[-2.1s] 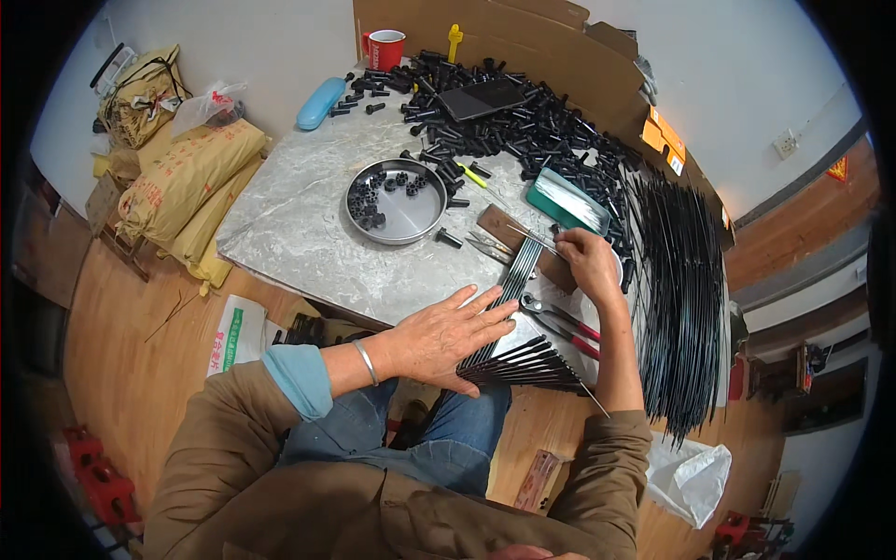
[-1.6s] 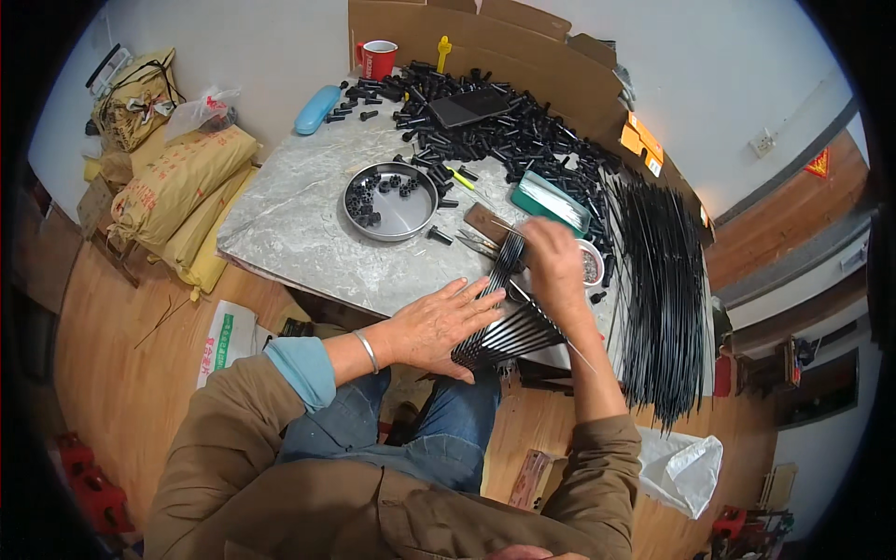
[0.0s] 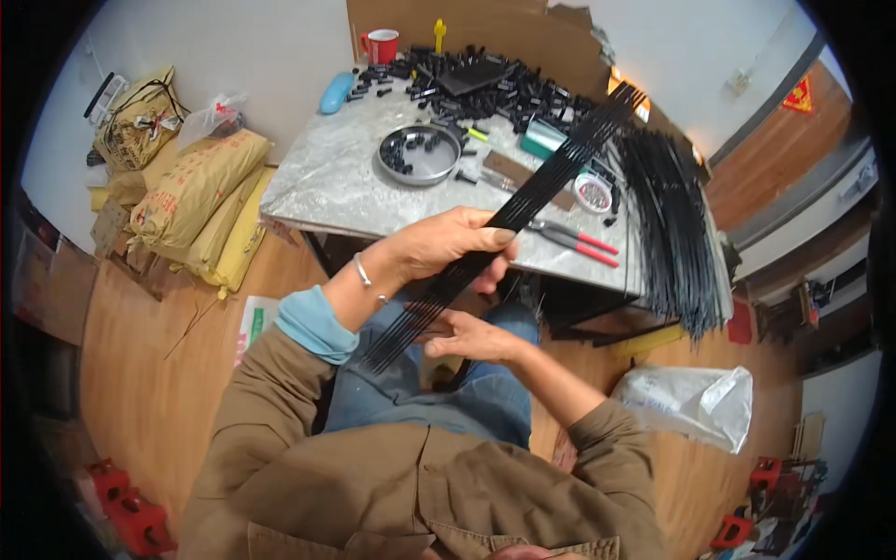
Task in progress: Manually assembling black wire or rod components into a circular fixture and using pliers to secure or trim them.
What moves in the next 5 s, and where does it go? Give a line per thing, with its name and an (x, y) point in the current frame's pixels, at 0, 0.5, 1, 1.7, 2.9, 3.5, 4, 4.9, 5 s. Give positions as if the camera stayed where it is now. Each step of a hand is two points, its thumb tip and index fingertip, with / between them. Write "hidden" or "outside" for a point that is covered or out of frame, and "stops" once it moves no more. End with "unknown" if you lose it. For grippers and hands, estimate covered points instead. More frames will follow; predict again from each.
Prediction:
bundle of black umbrella ribs threaded with wire: (504, 228) (477, 296) (480, 311) (475, 357) (477, 337) (503, 330) (498, 338) (489, 326) (489, 326)
left hand: (512, 234)/(509, 255) (475, 324)/(480, 331) (500, 300)/(503, 312) (502, 300)/(507, 294) (505, 205)/(505, 211) (537, 80)/(534, 63) (539, 111)/(527, 102) (487, 132)/(473, 123) (487, 132)/(474, 122)
right hand: (422, 349)/(406, 329) (433, 389)/(431, 386) (478, 379)/(473, 374) (525, 293)/(523, 292) (480, 308)/(464, 305) stops

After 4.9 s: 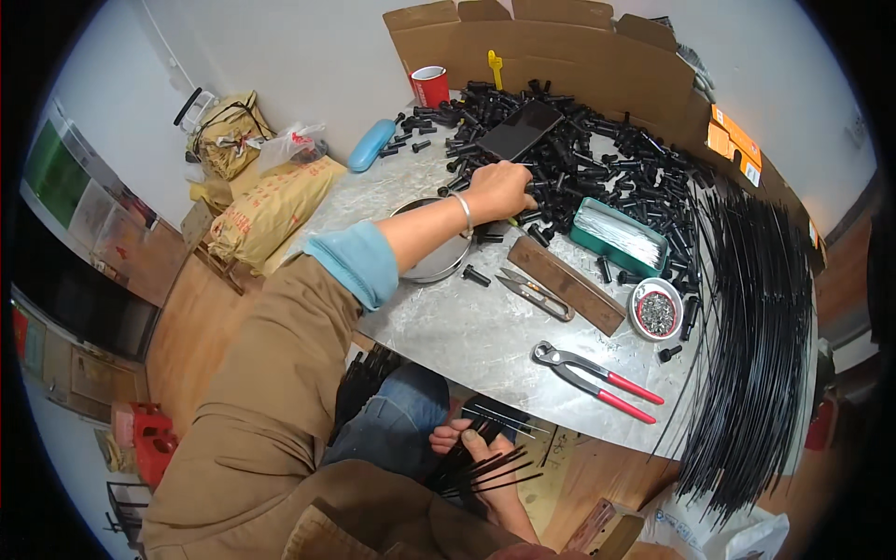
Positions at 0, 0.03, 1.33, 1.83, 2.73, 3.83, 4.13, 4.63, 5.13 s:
bundle of black umbrella ribs threaded with wire: (465, 451) (464, 451) (399, 486) stops
black plastic tubular runner: hidden hidden (399, 381) (408, 378) (416, 376) (409, 376) (407, 375) (395, 388) (405, 400)
left hand: (534, 205)/(520, 191) (534, 203)/(521, 189) (413, 402)/(436, 397) (425, 398)/(443, 392) (435, 396)/(450, 385) (430, 402)/(438, 394) (429, 405)/(436, 397) (420, 408)/(422, 403) (421, 423)/(429, 410)
right hand: (469, 430)/(457, 422) (466, 430)/(454, 423) (420, 443)/(412, 432) (413, 445)/(414, 437) (425, 447)/(424, 431) (418, 443)/(420, 439) stops

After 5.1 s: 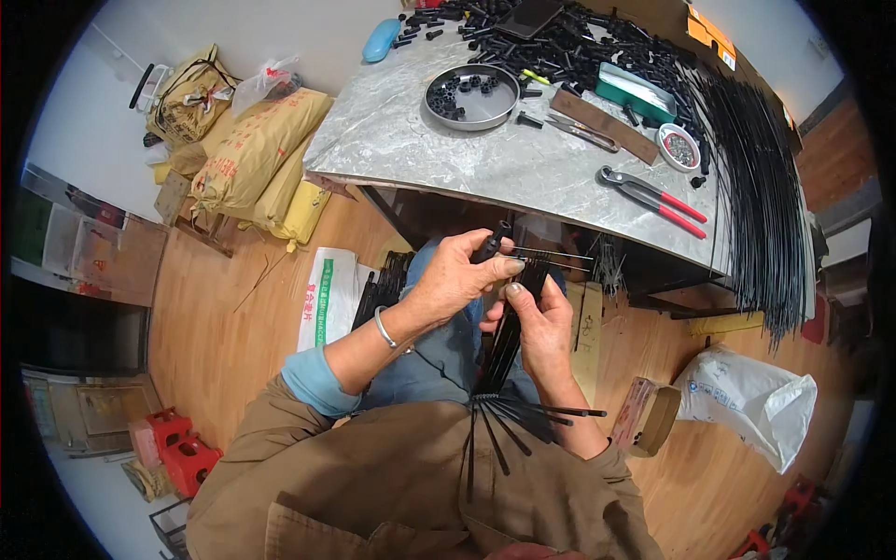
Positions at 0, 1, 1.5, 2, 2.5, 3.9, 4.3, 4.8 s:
black plastic tubular runner: (490, 244) (481, 247) (480, 251) (459, 232) (530, 207) (520, 226) (522, 226) (531, 237)
left hand: (517, 260)/(514, 252) (508, 262)/(509, 250) (506, 268)/(507, 258) (475, 224)/(497, 235) (538, 215)/(546, 220) (520, 266)/(521, 249) (516, 270)/(523, 247) (513, 278)/(529, 257)
right hand: (512, 283)/(508, 278) (507, 289)/(495, 290) (509, 299)/(498, 295) (503, 283)/(513, 259) (510, 280)/(511, 274) (507, 277)/(503, 269) (508, 286)/(507, 282) (517, 294)/(500, 284)

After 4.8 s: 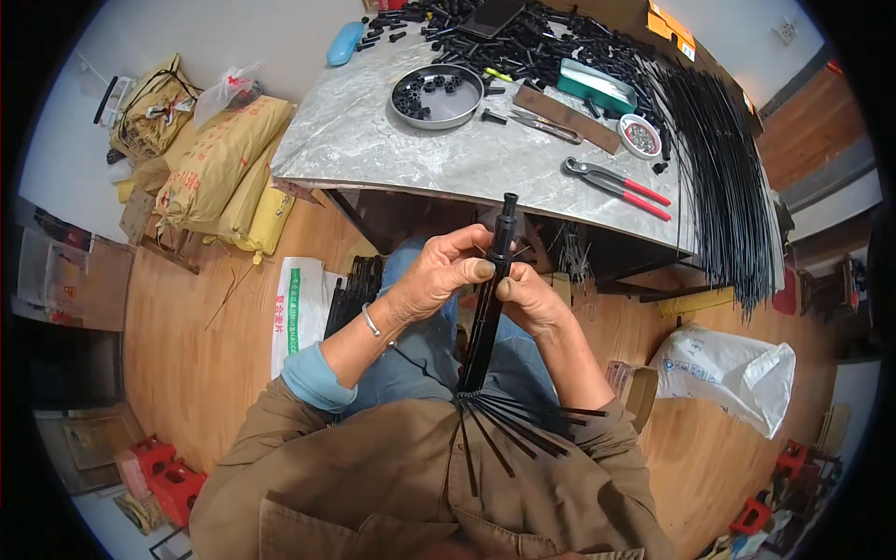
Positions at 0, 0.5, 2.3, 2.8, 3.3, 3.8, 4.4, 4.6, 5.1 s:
bundle of black umbrella ribs threaded with wire: (482, 333) (487, 325) (473, 297) (473, 297) (471, 299) (470, 297) (463, 286) (469, 287) (472, 284)
black plastic tubular runner: (504, 228) (512, 215) (494, 197) (497, 204) (496, 209) (494, 205) (481, 198) (487, 196) (497, 197)
left hand: (490, 268)/(503, 248) (486, 259)/(489, 211) (494, 237)/(491, 220) (500, 243)/(500, 219) (491, 248)/(491, 225) (477, 226)/(498, 230) (476, 218)/(490, 233) (483, 219)/(496, 231) (491, 222)/(501, 231)
right hand: (494, 284)/(475, 276) (503, 264)/(492, 249) (479, 252)/(494, 267) (486, 259)/(491, 269) (483, 261)/(488, 271) (481, 257)/(483, 228) (473, 252)/(481, 222) (498, 246)/(499, 229) (529, 233)/(532, 239)

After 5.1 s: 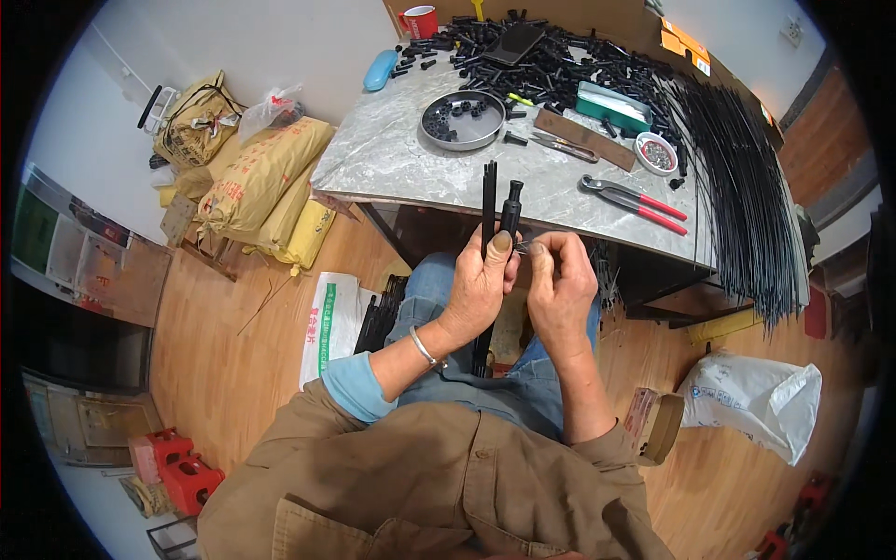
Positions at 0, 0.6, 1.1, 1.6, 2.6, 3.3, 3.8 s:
red-handled pliers: (633, 202) (626, 201) (596, 244) (564, 272) (554, 320) (553, 330) (549, 332)
left hand: (504, 233)/(516, 243) (499, 244)/(522, 259) (501, 226)/(511, 246) (502, 228)/(513, 245) (497, 250)/(518, 265) (496, 255)/(520, 273) (495, 243)/(520, 270)
right hand: (541, 244)/(545, 251) (640, 218)/(650, 207) (603, 267)/(618, 259) (595, 290)/(596, 269) (568, 332)/(562, 342) (555, 340)/(537, 356) (544, 341)/(553, 370)

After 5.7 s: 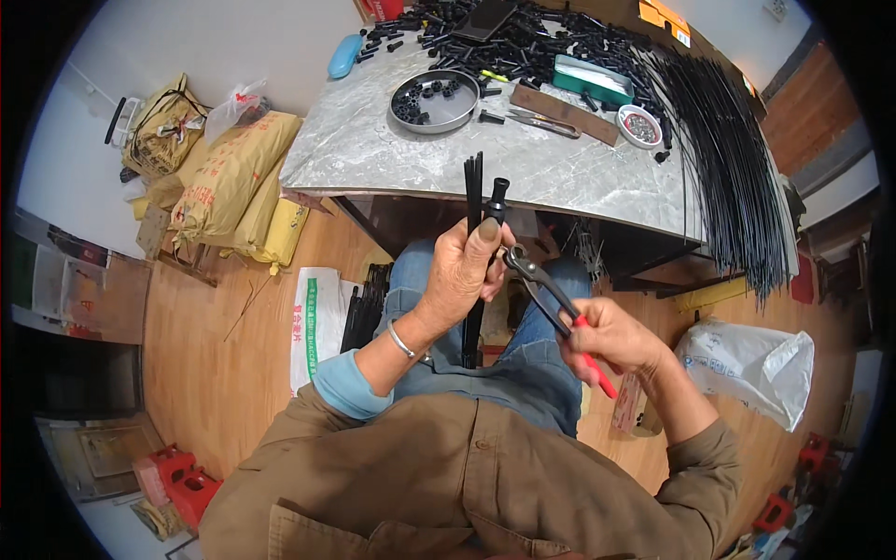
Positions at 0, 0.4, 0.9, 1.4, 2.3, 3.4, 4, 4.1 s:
bundle of black umbrella ribs threaded with wire: (475, 277) (467, 275) (469, 285) (467, 280) (469, 278) (473, 260) (483, 246) (480, 247)
red-handled pliers: (560, 311) (553, 308) (559, 312) (562, 306) (561, 311) (644, 136) (639, 112) (641, 107)
black plastic tubular runner: (496, 206) (484, 207) (490, 215) (491, 210) (502, 213) (498, 203) (506, 191) (505, 191)
left hand: (497, 222)/(507, 248) (475, 218)/(503, 251) (485, 230)/(509, 258) (487, 228)/(507, 252) (486, 226)/(512, 264) (481, 205)/(511, 250) (495, 196)/(517, 238) (495, 197)/(518, 238)
right hand: (566, 332)/(564, 335) (573, 325)/(566, 332) (577, 335)/(578, 333) (580, 327)/(570, 330) (563, 326)/(550, 337) (645, 153)/(656, 155) (643, 124)/(651, 124) (647, 121)/(653, 120)

